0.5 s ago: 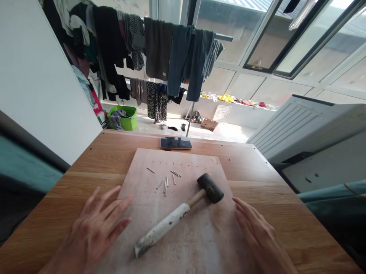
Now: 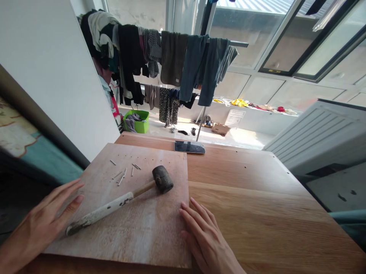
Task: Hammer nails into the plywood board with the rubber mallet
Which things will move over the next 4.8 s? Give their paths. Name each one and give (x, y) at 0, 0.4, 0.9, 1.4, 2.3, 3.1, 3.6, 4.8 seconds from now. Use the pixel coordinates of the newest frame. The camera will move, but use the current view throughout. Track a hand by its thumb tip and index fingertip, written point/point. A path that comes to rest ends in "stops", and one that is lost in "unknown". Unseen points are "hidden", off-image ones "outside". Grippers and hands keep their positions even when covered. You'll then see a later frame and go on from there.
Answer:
plywood board: (134, 196) (175, 212) (193, 219) stops
rubber mallet: (129, 197) (129, 197) (215, 231) (233, 235) (276, 244) (278, 248) (278, 239) (258, 224)
steel nail: (113, 162) (113, 162) hidden hidden (219, 171) (229, 175) stops
right hand: (189, 231)/(179, 212) (248, 237)/(241, 223) (212, 247)/(204, 234) unknown

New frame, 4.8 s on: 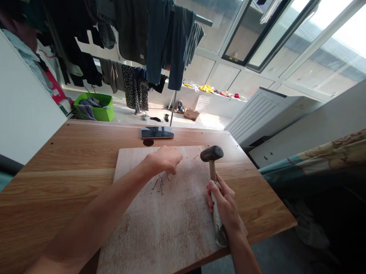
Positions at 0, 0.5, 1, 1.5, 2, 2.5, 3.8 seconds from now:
rubber mallet: (214, 190) (215, 190) (215, 191) (210, 190) (207, 191) (212, 190) (198, 189)
steel nail: (167, 169) (167, 169) (167, 169) (167, 169) (167, 169) hidden (178, 154)
left hand: (173, 171)/(172, 168) (188, 156)/(193, 156) (187, 156)/(191, 157) (188, 157)/(192, 149) (184, 162)/(185, 156) (175, 165)/(176, 164) (181, 158)/(184, 152)
right hand: (209, 181)/(207, 185) (210, 181)/(207, 183) (210, 182)/(206, 181) (203, 183)/(203, 171) (202, 184)/(199, 174) (207, 183)/(203, 179) (191, 184)/(192, 171)

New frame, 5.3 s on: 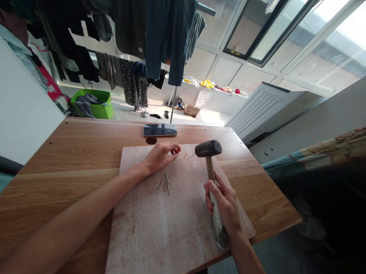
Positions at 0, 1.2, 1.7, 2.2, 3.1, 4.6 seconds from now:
rubber mallet: (213, 188) (202, 189) (203, 189) (203, 188) (191, 192) (200, 190)
steel nail: (166, 178) (166, 178) (175, 159) (170, 154) (169, 155) (169, 157)
steel nail: (160, 183) (160, 183) (160, 183) (160, 183) (160, 183) (163, 155)
left hand: (177, 155)/(179, 154) (171, 165)/(174, 161) (168, 165)/(173, 164) (170, 157)/(172, 156) (167, 157)/(172, 150) (164, 158)/(164, 156)
right hand: (208, 180)/(204, 180) (195, 183)/(194, 169) (198, 182)/(196, 169) (197, 181)/(195, 169) (182, 186)/(182, 171) (195, 182)/(194, 169)

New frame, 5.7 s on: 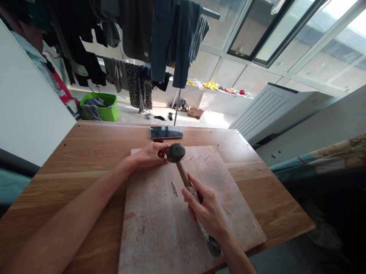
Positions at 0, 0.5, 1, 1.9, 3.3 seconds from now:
rubber mallet: (191, 193) (207, 190) (204, 190) (199, 194) (196, 193)
steel nail: (173, 187) hidden hidden (160, 160) hidden
steel nail: (176, 190) (176, 190) (176, 190) (176, 190) (164, 161)
left hand: (170, 162)/(172, 157) (176, 191)/(178, 193) (169, 183)/(173, 186) (163, 161)/(163, 162) (160, 166)/(165, 167)
right hand: (184, 189)/(182, 174) (202, 183)/(201, 169) (200, 184)/(198, 171) (193, 187)/(191, 173) (191, 185)/(190, 172)

